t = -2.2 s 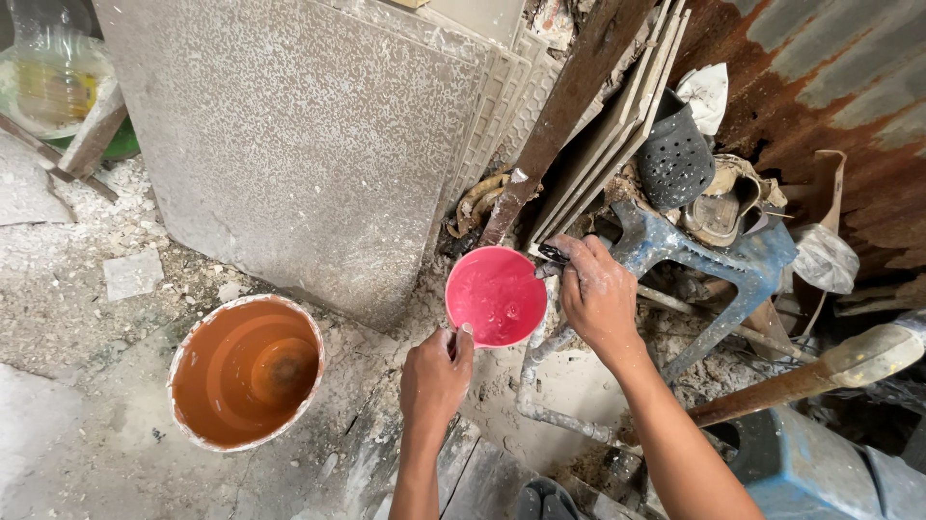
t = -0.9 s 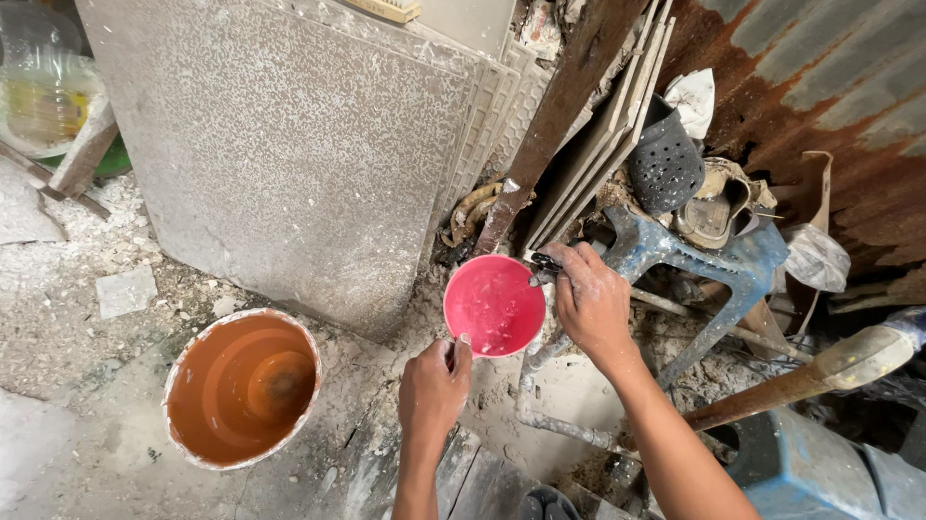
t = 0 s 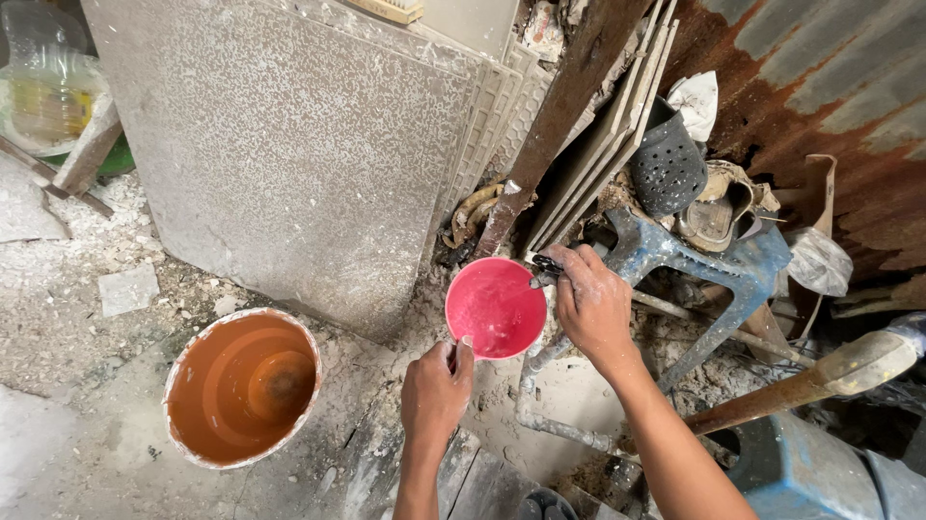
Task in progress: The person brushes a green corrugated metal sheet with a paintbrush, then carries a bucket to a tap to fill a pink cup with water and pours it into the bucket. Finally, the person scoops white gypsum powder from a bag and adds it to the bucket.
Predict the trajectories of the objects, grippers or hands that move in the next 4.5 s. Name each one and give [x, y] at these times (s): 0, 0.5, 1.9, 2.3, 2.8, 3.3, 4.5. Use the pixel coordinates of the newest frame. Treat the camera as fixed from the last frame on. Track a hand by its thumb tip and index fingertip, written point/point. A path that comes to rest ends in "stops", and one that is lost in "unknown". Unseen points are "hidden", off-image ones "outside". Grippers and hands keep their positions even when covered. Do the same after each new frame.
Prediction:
pink plastic cup with handle: [495, 308] [495, 309] [498, 311] [498, 311] [497, 310] [499, 311] [366, 338]
left hand: [465, 349]/[463, 371] [466, 345]/[461, 371] [467, 349]/[460, 375] [468, 350]/[466, 378] [470, 349]/[465, 375] [474, 353]/[472, 377] [352, 388]/[350, 413]
right hand: [565, 274]/[549, 253] [566, 273]/[547, 254] [566, 274]/[546, 252] [566, 274]/[548, 252] [566, 275]/[546, 253] [566, 276]/[547, 253] [459, 341]/[471, 366]

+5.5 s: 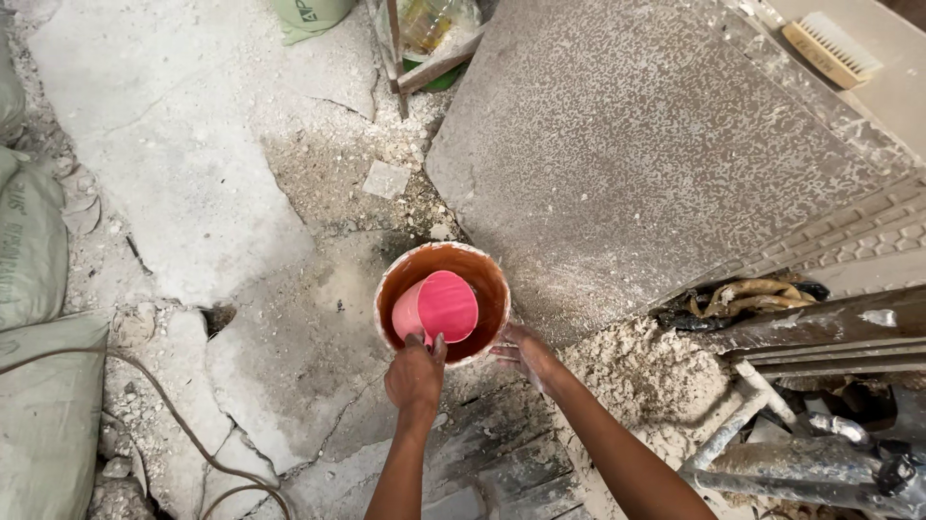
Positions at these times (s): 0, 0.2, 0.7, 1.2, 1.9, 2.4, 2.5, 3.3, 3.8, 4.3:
pink plastic cup with handle: [437, 308] [431, 310] [420, 303] [469, 285] [751, 433] [746, 405] [749, 399] [732, 391] stops
black tap handle: hidden hidden hidden hidden [866, 448] [842, 401] [845, 398] [855, 406] stops
left hand: [443, 337]/[421, 344] [440, 340]/[419, 348] [430, 349]/[417, 351] [477, 340]/[459, 338] [710, 463]/[679, 446] [710, 447]/[680, 435] [711, 442]/[681, 433] [693, 426]/[667, 421] stops
right hand: [505, 325]/[499, 323] [508, 331]/[504, 326] [505, 338]/[505, 327] [581, 347]/[571, 329] [858, 469]/[865, 426] [839, 387]/[842, 376] [837, 390]/[842, 378] [862, 405]/[856, 388] [868, 411]/[873, 384] [872, 419]/[873, 388]

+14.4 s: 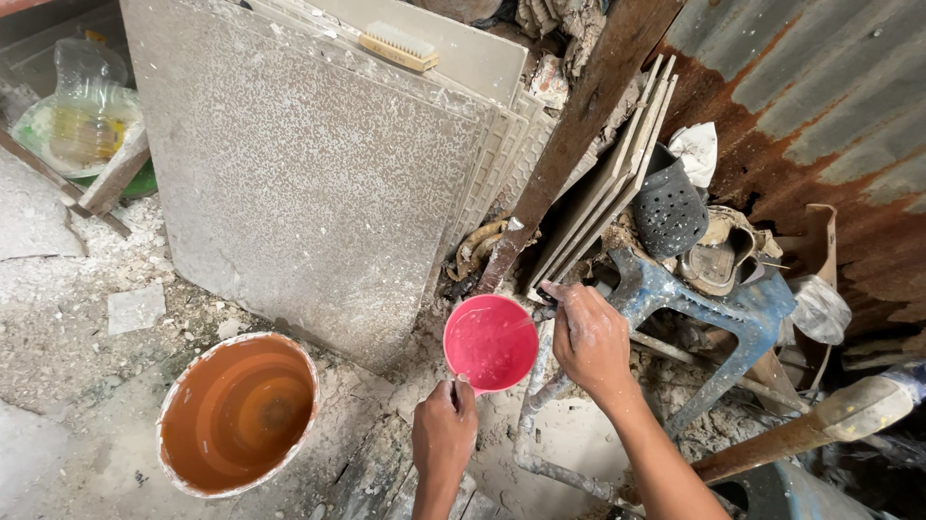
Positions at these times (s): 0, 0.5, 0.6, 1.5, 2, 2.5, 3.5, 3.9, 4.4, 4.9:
pink plastic cup with handle: [489, 342] [489, 342] [491, 342] [490, 343] [492, 343] [495, 342] [496, 347] [496, 347] [414, 369] [204, 479]
black tap handle: [548, 295] [547, 294] [549, 294] [547, 295] [545, 294] [548, 296] [556, 311] [561, 316] [561, 316] hidden
left hand: [464, 384]/[465, 408] [465, 383]/[466, 408] [466, 383]/[466, 409] [467, 385]/[468, 408] [470, 385]/[469, 409] [470, 385]/[472, 409] [474, 390]/[475, 412] [474, 390]/[472, 413] [402, 417]/[391, 436] [228, 516]/outside
right hand: [562, 304]/[547, 288] [562, 305]/[546, 286] [563, 305]/[547, 287] [563, 304]/[548, 288] [562, 303]/[548, 288] [563, 304]/[546, 291] [579, 320]/[556, 316] [592, 327]/[571, 333] [556, 366]/[542, 378] [351, 408]/[351, 396]

